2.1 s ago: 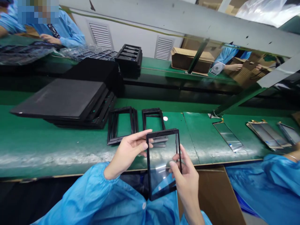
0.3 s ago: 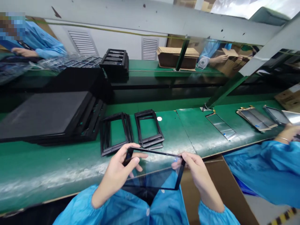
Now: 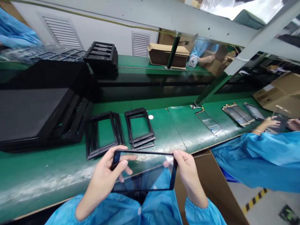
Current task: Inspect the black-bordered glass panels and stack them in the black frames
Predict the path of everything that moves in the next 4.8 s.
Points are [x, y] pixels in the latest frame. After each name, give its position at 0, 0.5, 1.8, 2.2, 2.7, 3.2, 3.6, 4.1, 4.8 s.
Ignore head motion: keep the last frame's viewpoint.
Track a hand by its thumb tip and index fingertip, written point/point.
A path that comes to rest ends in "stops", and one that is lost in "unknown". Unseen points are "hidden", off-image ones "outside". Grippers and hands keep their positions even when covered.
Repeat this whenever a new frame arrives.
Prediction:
black-bordered glass panel with frame: [143, 171] [142, 170] [149, 184] [147, 185] [155, 172] [154, 179] [162, 157] [165, 157] [162, 160]
left hand: [130, 155]/[124, 148] [127, 155]/[123, 141] [147, 159]/[150, 158] [150, 174]/[153, 149] [138, 156]/[138, 147] [147, 159]/[152, 159] [148, 160]/[151, 150] [150, 172]/[153, 151] [151, 176]/[153, 148]
right hand: [172, 149]/[168, 158] [169, 154]/[166, 150] [175, 153]/[165, 159] [155, 163]/[153, 168] [184, 158]/[181, 153] [179, 158]/[176, 151] [167, 154]/[173, 142] [171, 155]/[177, 142] [167, 156]/[173, 142]

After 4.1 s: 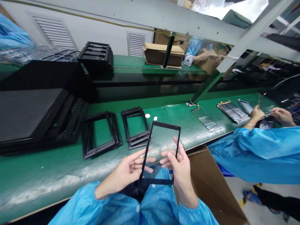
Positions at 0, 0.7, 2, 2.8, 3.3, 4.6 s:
black-bordered glass panel with frame: [161, 153] [157, 155] [151, 155] [134, 168] [119, 192] outside
left hand: [147, 167]/[150, 148] [148, 172]/[150, 145] [132, 152]/[137, 152] [132, 157]/[137, 149] [121, 160]/[130, 159] outside
right hand: [167, 150]/[174, 138] [163, 151]/[169, 139] [163, 160]/[165, 154] [145, 169]/[145, 164] [154, 151]/[152, 145] [167, 137]/[165, 134]

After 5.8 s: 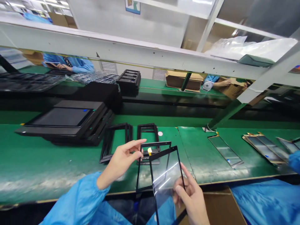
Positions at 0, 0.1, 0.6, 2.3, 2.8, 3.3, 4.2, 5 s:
black-bordered glass panel: [169, 189] [163, 190] [158, 192] [152, 192] [152, 194] [148, 187] [150, 187] [148, 198]
black plastic frame: [154, 166] [151, 167] [146, 167] [152, 192] [152, 193] [148, 187] [150, 186] [148, 197]
left hand: [143, 152]/[146, 140] [141, 155]/[145, 143] [138, 158]/[141, 147] [141, 170]/[143, 158] [141, 171]/[142, 161] [144, 171]/[147, 163] [145, 171]/[150, 161] [150, 170]/[153, 166]
right hand: [175, 181]/[179, 164] [171, 183]/[175, 164] [166, 183]/[172, 165] [176, 165]/[173, 158] [173, 165]/[171, 166] [172, 171]/[165, 173] [177, 177]/[174, 175] [180, 172]/[170, 173]

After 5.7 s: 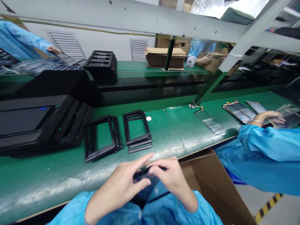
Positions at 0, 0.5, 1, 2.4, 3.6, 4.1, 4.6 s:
black-bordered glass panel: [148, 184] [147, 171] [145, 175] [33, 95] stops
black plastic frame: [148, 184] [147, 171] [145, 175] [33, 95] stops
black-bordered glass panel: [209, 121] [209, 121] [209, 121] [201, 125] hidden hidden [149, 169]
black plastic frame: [136, 128] [136, 128] [136, 128] [136, 128] [144, 150] [141, 150] [151, 164]
left hand: [146, 176]/[151, 154] [129, 154]/[129, 149] [146, 162]/[152, 158] [119, 116]/[118, 113] [127, 141]/[130, 129] [126, 148]/[127, 137] [130, 150]/[130, 137]
right hand: [151, 163]/[147, 169] [174, 155]/[171, 150] [161, 161]/[158, 157] [194, 126]/[195, 122] unknown

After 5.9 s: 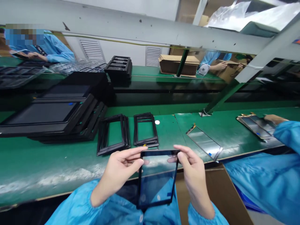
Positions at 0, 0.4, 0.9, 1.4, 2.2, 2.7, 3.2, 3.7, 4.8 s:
black-bordered glass panel: [157, 178] [157, 181] [151, 170] [151, 171] [148, 176] [150, 181] [154, 183] [156, 172] [75, 76]
black plastic frame: [157, 178] [157, 181] [151, 170] [151, 171] [148, 176] [150, 181] [154, 183] [156, 172] [75, 75]
left hand: [147, 160]/[148, 147] [143, 160]/[145, 150] [141, 153]/[143, 146] [138, 153]/[134, 146] [154, 162]/[160, 161] [149, 157]/[154, 153] [151, 168]/[155, 152] [145, 156]/[142, 149] [53, 65]/[50, 62]
right hand: [178, 151]/[173, 145] [176, 153]/[172, 153] [180, 154]/[172, 159] [183, 156]/[177, 167] [173, 164]/[170, 160] [175, 155]/[165, 156] [166, 159]/[159, 165] [185, 161]/[180, 154] [164, 139]/[164, 137]

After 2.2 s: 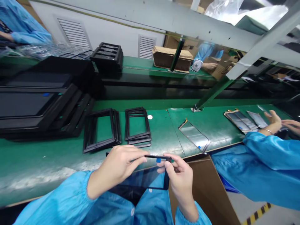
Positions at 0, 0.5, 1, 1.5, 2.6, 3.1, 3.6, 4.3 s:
black-bordered glass panel: [140, 172] [142, 177] [146, 178] [148, 167] [51, 60] [54, 60] [56, 60] [56, 60]
black plastic frame: [140, 172] [142, 177] [146, 178] [148, 167] [51, 60] [54, 60] [56, 60] [56, 60]
black-bordered glass panel: [194, 136] [194, 136] [194, 136] [194, 136] [194, 136] [194, 136] [195, 138] [181, 156]
black plastic frame: [137, 124] [137, 124] [137, 124] [137, 124] [137, 124] [137, 124] [137, 124] [145, 138]
left hand: [146, 157]/[152, 156] [141, 153]/[146, 148] [143, 164]/[147, 147] [136, 152]/[134, 145] [15, 43]/[11, 37] unknown
right hand: [165, 158]/[162, 155] [167, 149]/[157, 150] [158, 154]/[151, 160] [177, 155]/[172, 149] [157, 134]/[156, 132] unknown

